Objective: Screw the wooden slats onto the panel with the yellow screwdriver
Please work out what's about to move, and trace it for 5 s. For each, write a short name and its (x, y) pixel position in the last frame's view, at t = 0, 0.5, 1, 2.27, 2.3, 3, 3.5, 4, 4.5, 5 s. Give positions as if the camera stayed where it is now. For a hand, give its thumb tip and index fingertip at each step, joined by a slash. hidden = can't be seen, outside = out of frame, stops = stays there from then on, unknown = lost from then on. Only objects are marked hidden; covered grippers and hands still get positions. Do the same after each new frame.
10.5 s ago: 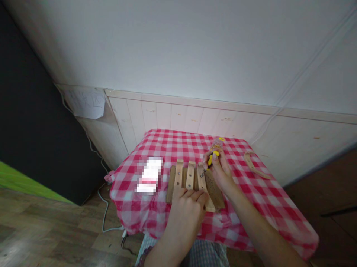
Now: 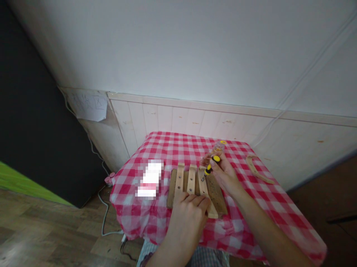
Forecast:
right hand: (211, 160)/(212, 158) (217, 156)/(202, 157) (208, 157)/(209, 157) (209, 158)/(212, 155) (209, 158)/(211, 153) (211, 160)/(207, 159) (214, 156)/(216, 164) (222, 151)/(213, 159) (211, 156)/(214, 160) (225, 150)/(216, 155)

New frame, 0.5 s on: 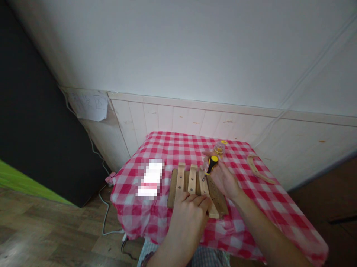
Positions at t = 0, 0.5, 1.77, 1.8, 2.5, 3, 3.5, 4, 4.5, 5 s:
yellow and black screwdriver: (211, 165) (211, 164) (212, 164) (212, 164) (212, 166) (218, 169) (215, 164) stops
right hand: (218, 156)/(203, 157) (209, 157)/(210, 157) (210, 158)/(212, 155) (210, 158)/(212, 153) (212, 160)/(208, 159) (215, 156)/(217, 164) (223, 151)/(214, 159) (212, 156)/(215, 160) (226, 150)/(217, 155) (218, 155)/(216, 159)

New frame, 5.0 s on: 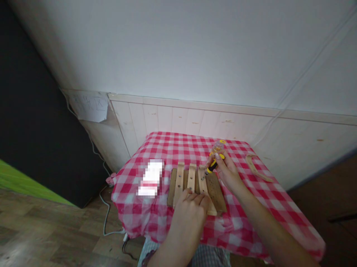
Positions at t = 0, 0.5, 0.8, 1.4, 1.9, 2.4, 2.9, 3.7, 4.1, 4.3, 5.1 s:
right hand: (215, 154)/(214, 158) (219, 154)/(211, 157) (214, 157)/(212, 157) (217, 154)/(204, 159) (211, 158)/(211, 159) (217, 156)/(209, 155) (215, 157)/(206, 156) (212, 159)/(215, 159) (216, 155)/(222, 162) (214, 156)/(213, 160) (217, 167)/(205, 155)

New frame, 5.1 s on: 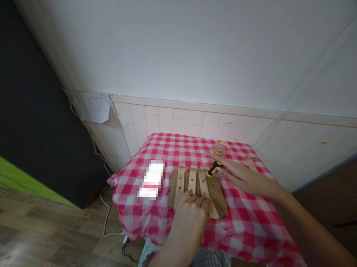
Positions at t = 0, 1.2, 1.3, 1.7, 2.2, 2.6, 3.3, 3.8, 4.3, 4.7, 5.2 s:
right hand: (219, 169)/(206, 157) (216, 159)/(206, 162) (219, 159)/(210, 163) (215, 164)/(205, 160) (214, 156)/(221, 162) (216, 163)/(207, 163) (212, 156)/(217, 163) (215, 165)/(212, 167) (208, 158)/(219, 162) (212, 161)/(207, 160) (214, 163)/(211, 164)

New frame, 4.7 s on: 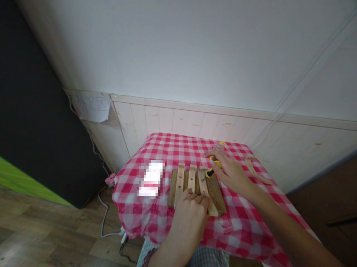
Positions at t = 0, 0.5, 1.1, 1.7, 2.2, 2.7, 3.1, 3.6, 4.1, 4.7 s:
right hand: (211, 161)/(207, 159) (213, 162)/(210, 164) (206, 164)/(210, 169) (214, 160)/(213, 162) (210, 157)/(214, 163) (213, 164)/(210, 166) (209, 159)/(217, 161) (216, 164)/(212, 163) (210, 162)/(220, 164) (214, 162)/(214, 162)

